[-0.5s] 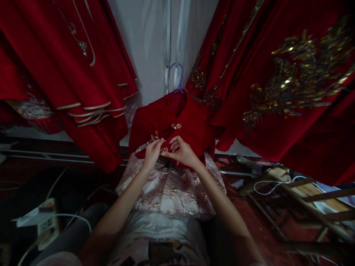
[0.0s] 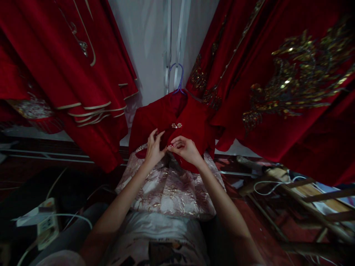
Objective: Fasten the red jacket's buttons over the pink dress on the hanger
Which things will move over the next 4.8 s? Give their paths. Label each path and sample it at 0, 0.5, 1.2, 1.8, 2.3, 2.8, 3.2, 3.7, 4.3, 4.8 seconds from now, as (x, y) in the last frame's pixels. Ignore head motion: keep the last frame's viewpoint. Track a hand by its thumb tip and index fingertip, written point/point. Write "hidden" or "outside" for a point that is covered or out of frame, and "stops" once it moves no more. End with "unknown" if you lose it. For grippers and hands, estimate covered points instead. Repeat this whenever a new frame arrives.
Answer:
left hand: (165, 147)/(165, 133) (159, 135)/(159, 130) (158, 133)/(158, 132) (158, 136)/(156, 134) (157, 138)/(156, 135) (157, 138)/(157, 137) (159, 139)/(157, 137) (158, 136)/(154, 132) (156, 133)/(155, 134) (158, 135)/(157, 132)
right hand: (167, 148)/(172, 144) (167, 148)/(171, 144) (161, 133)/(164, 131) (160, 133)/(161, 131) (159, 135)/(161, 132) (160, 137)/(161, 133) (160, 138)/(162, 133) (162, 136)/(164, 132) (161, 134)/(162, 131) (161, 132)/(162, 130)

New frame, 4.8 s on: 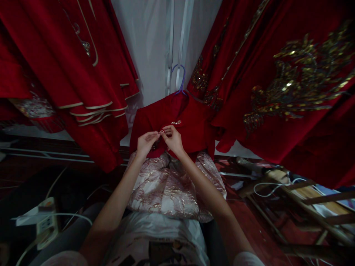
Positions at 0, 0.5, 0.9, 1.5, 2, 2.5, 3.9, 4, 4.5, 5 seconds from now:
left hand: (160, 135)/(158, 133) (160, 136)/(159, 134) (161, 144)/(157, 138) (164, 153)/(162, 147) (157, 154)/(158, 153) (158, 154)/(160, 154) (161, 157)/(160, 156) (161, 157)/(159, 156) (162, 157)/(161, 154) (163, 155)/(162, 152)
right hand: (163, 132)/(163, 130) (162, 132)/(162, 130) (166, 147)/(167, 140) (167, 156)/(172, 153) (178, 158)/(181, 152) (179, 160)/(184, 151) (165, 155)/(160, 150) stops

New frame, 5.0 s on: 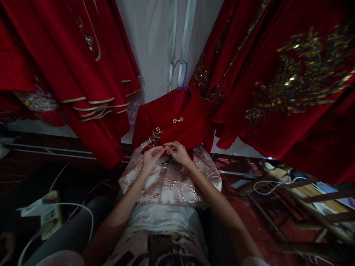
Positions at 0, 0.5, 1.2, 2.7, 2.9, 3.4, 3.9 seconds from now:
left hand: (164, 150)/(163, 148) (163, 152)/(163, 149) (164, 151)/(162, 148) (163, 149)/(161, 148) (159, 136)/(160, 134) (162, 134)/(162, 133) (174, 125)/(175, 122)
right hand: (167, 149)/(163, 145) (166, 148)/(163, 146) (173, 143)/(171, 140) (167, 151)/(166, 149) (176, 153)/(174, 151) (178, 152)/(175, 151) (183, 159)/(180, 158)

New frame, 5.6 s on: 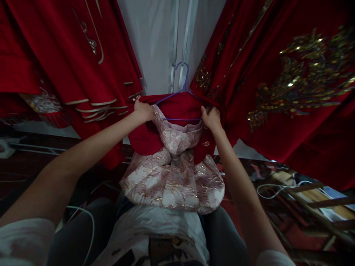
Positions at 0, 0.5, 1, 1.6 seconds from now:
red jacket with flower buttons: (177, 111) (179, 119) (174, 123) (174, 123)
right hand: (201, 108)/(209, 109) (218, 101)/(215, 112) (221, 109)/(218, 111) (211, 132)/(209, 134)

